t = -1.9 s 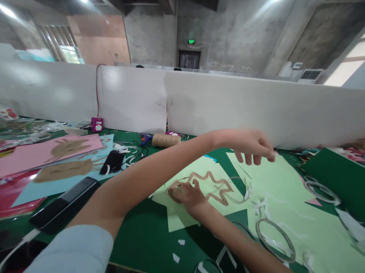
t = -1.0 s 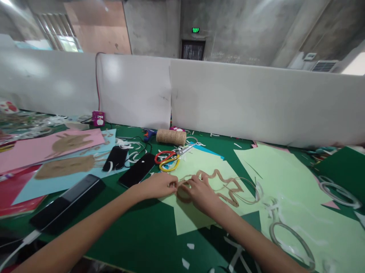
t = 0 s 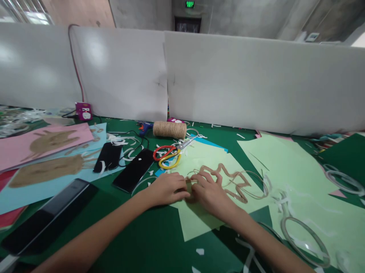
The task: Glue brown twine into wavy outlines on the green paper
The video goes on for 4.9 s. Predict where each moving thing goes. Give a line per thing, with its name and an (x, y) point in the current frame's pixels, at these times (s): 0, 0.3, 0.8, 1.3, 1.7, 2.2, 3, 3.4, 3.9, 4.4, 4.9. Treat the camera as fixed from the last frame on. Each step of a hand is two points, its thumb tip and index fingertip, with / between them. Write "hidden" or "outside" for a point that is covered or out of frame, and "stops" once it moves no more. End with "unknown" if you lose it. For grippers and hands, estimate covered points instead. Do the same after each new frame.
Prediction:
brown twine strand: (224, 184) (223, 183) (220, 184) (219, 184) (220, 183) (219, 188) (227, 193) (226, 193) (229, 194) stops
white tape backing strip: hidden hidden (183, 181) (186, 181) (186, 179) (184, 179) (184, 180) (183, 180) (183, 179) (164, 187) (142, 196)
left hand: (189, 194)/(183, 194) (180, 192)/(183, 192) (181, 197)/(181, 199) (181, 198)/(183, 199) (183, 196)/(183, 196) (180, 193)/(179, 195) (178, 194)/(180, 197) (177, 195)/(179, 198) (177, 194)/(179, 196) (174, 179)/(173, 180) (188, 201)/(187, 203)
right hand: (193, 189)/(194, 192) (201, 189)/(198, 192) (202, 195)/(197, 197) (208, 198)/(200, 197) (212, 195)/(205, 194) (224, 184)/(225, 187) (258, 171)/(260, 177) (212, 189)/(206, 186) (198, 200)/(193, 198) stops

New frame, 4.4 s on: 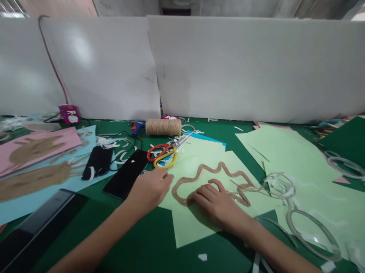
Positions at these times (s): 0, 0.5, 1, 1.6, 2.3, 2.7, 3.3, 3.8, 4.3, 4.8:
brown twine strand: (231, 193) (231, 193) (234, 193) (236, 189) (238, 188) (238, 188) (243, 188) (242, 187) (237, 183) (236, 179)
white tape backing strip: (160, 190) (136, 202) stops
left hand: (170, 181)/(169, 182) (187, 203)/(186, 205) (188, 202)/(186, 204) (184, 201)/(194, 199) (187, 201)/(196, 198) (199, 195)/(194, 197) (207, 194)/(206, 198) (207, 197)/(213, 200) (209, 197)/(216, 202) (208, 197)/(216, 201)
right hand: (199, 201)/(192, 198) (198, 200)/(195, 199) (199, 190)/(200, 196) (205, 192)/(203, 193) (208, 194)/(210, 196) (215, 196)/(215, 199) (222, 197)/(219, 202) (226, 193)/(222, 198) (226, 185)/(224, 191) (226, 183)/(220, 186)

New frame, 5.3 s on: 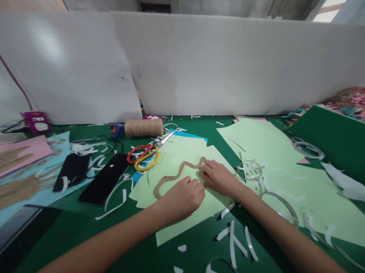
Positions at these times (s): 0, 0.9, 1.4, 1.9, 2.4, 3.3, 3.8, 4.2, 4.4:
brown twine strand: (214, 174) (220, 177) (224, 179) (224, 180) (225, 179) (227, 179) (228, 178) (226, 178) (225, 177)
left hand: (197, 195)/(198, 196) (204, 185)/(203, 189) (204, 187)/(209, 186) (205, 187)/(210, 185) (202, 185)/(207, 185) (207, 186)/(213, 185) (215, 189)/(221, 186) (210, 192)/(220, 188) (213, 193)/(219, 188)
right hand: (203, 175)/(205, 176) (216, 178)/(217, 183) (227, 186)/(224, 190) (229, 191)/(221, 192) (231, 191)/(223, 193) (232, 190)/(223, 191) (237, 193)/(227, 192) (234, 185)/(225, 185) (229, 176)/(228, 179)

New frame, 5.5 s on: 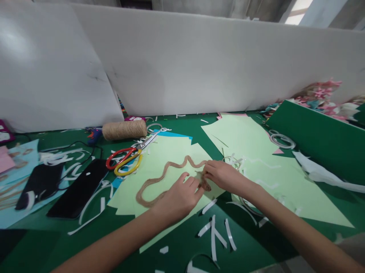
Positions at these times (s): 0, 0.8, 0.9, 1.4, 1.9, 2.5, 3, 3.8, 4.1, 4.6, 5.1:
brown twine strand: (205, 174) (201, 169) (206, 171) (207, 175) (207, 175) (207, 175) (208, 173) (207, 171) (216, 164) (212, 169) (205, 167)
left hand: (196, 194)/(205, 188) (198, 194)/(205, 187) (197, 194)/(203, 188) (196, 192)/(205, 185) (197, 193)/(204, 184) (196, 194)/(203, 187) (192, 188)/(203, 182) (192, 189)/(201, 183) (191, 190)/(203, 182) (189, 188)/(201, 183) (189, 187)/(202, 182)
right hand: (208, 173)/(209, 178) (204, 168)/(200, 167) (210, 168)/(209, 170) (216, 197)/(205, 186) (212, 199)/(203, 185) (209, 194)/(205, 187) (208, 189)/(204, 188) (209, 172)/(209, 175) (223, 160)/(220, 164) (221, 157)/(207, 149) (208, 169)/(207, 171)

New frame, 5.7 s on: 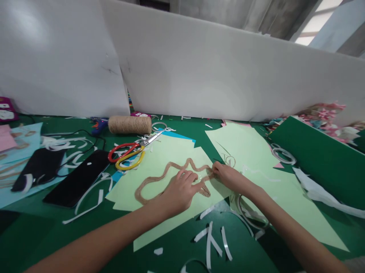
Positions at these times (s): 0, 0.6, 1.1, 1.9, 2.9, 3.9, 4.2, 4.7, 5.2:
brown twine strand: (212, 172) (211, 171) (212, 171) (215, 171) (208, 156) (213, 161) (212, 160) stops
left hand: (190, 190)/(204, 184) (192, 189)/(205, 184) (203, 177)/(203, 176) (204, 178)/(210, 177) (204, 180)/(209, 178) (210, 167)/(209, 175) (207, 161)/(211, 161) (206, 164)/(205, 164) (206, 164)/(204, 165)
right hand: (216, 171)/(215, 174) (213, 169)/(215, 173) (215, 170)/(216, 174) (219, 171)/(218, 175) (204, 141)/(203, 144) (219, 178)/(210, 171) stops

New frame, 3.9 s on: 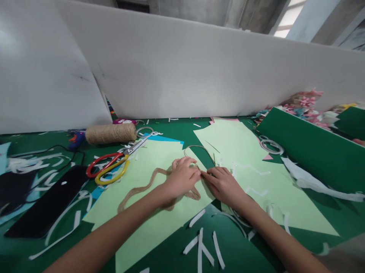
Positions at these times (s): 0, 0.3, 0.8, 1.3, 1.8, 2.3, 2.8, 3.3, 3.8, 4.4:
brown twine strand: (201, 163) (200, 162) (200, 162) (199, 163) (198, 163) (197, 163) (194, 165) (193, 167) (185, 169) (182, 168)
left hand: (198, 171)/(199, 178) (195, 164)/(200, 163) (195, 167)/(194, 167) (195, 167)/(193, 168) (195, 168)/(192, 171) (193, 168)/(190, 172) (185, 176)/(188, 174) (180, 178)/(193, 171) (178, 175)/(181, 175) (176, 172)/(179, 174)
right hand: (209, 180)/(200, 174) (208, 181)/(200, 175) (207, 183)/(200, 176) (207, 182)/(199, 176) (206, 178)/(197, 172) (202, 174)/(196, 172) (199, 177)/(199, 176) (201, 177)/(200, 177) (204, 173)/(201, 178) (192, 180)/(185, 177)

